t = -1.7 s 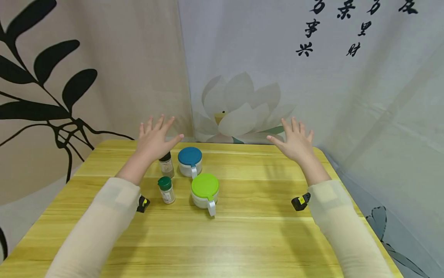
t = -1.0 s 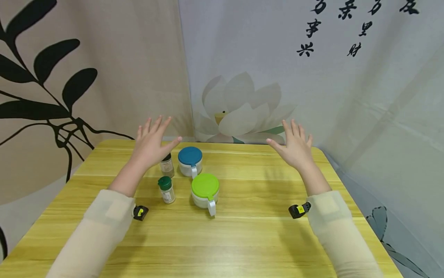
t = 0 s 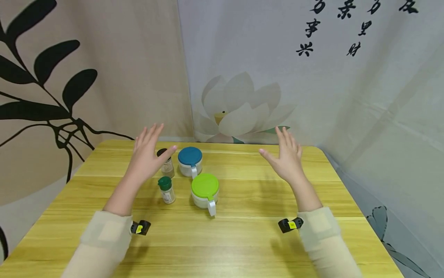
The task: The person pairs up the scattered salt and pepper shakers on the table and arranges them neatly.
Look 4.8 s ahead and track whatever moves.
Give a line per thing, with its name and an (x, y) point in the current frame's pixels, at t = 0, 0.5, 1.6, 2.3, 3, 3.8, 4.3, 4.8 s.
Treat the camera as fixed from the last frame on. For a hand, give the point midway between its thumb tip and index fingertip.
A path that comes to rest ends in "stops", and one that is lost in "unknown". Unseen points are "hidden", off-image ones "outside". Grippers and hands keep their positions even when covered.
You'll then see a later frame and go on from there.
left hand: (166, 135) (163, 141) (157, 156) (156, 164) (157, 170) (160, 173) (161, 175) (161, 178)

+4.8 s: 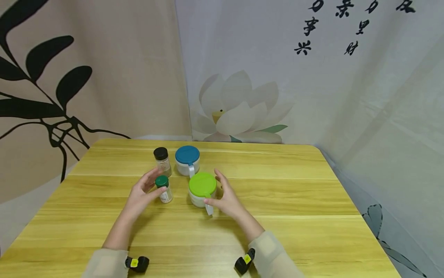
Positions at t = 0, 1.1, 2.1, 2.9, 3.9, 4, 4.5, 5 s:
left hand: (158, 177) (160, 178) (161, 179) (161, 180) (163, 179) (164, 179) (166, 179) (170, 179)

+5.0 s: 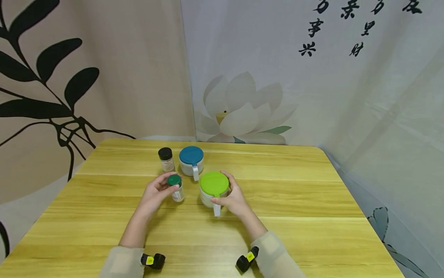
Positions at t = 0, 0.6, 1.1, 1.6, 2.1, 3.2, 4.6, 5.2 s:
small shaker with dark green cap: (176, 188) (181, 188) (188, 188) (193, 189) (200, 190) (218, 192) (241, 197) (248, 197)
white seasoning pot with lime green lid: (214, 190) (219, 189) (226, 189) (233, 190) (240, 190) (256, 193) (275, 197) (283, 199)
left hand: (174, 179) (180, 179) (186, 180) (193, 181) (199, 180) (218, 184) (242, 189) (249, 189)
right hand: (212, 184) (217, 184) (224, 184) (231, 185) (238, 185) (254, 188) (274, 193) (282, 195)

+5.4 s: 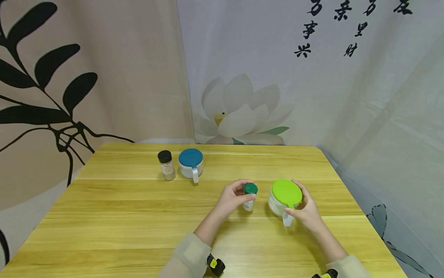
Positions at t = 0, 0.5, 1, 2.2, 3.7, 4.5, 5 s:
small shaker with dark green cap: (250, 197) (256, 198) (261, 199) (265, 200) stops
left hand: (250, 189) (257, 189) (262, 191) (267, 191) stops
right hand: (284, 195) (290, 197) (291, 197) (293, 196) (292, 197) (296, 197) (296, 195)

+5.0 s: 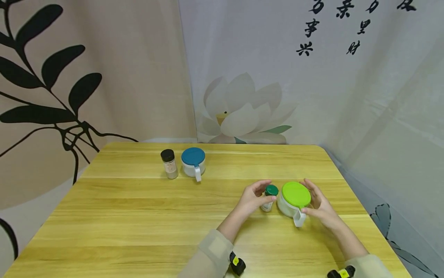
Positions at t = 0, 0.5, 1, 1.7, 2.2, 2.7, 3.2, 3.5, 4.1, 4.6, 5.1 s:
left hand: (270, 188) (269, 188) (268, 188) (263, 187) (260, 185) (256, 184) (251, 183) (247, 181) (241, 178) (233, 175) (225, 174)
right hand: (298, 193) (300, 191) (301, 190) (300, 188) (299, 185) (298, 183) (297, 180) (294, 178) (284, 173) (277, 170) (269, 167)

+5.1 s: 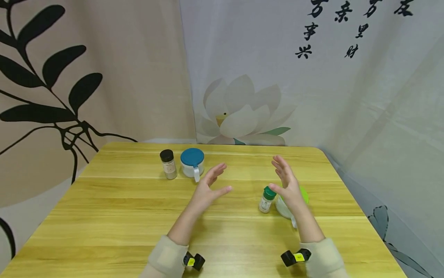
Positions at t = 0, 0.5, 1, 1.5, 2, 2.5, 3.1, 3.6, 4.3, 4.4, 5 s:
left hand: (224, 174) (213, 169) (205, 165) (194, 161) (185, 158) (172, 156) (164, 156) (160, 156) stops
right hand: (268, 168) (259, 166) (250, 163) (241, 164) (234, 164) (226, 164) (221, 166) (216, 165) (211, 163) (210, 163) (204, 159)

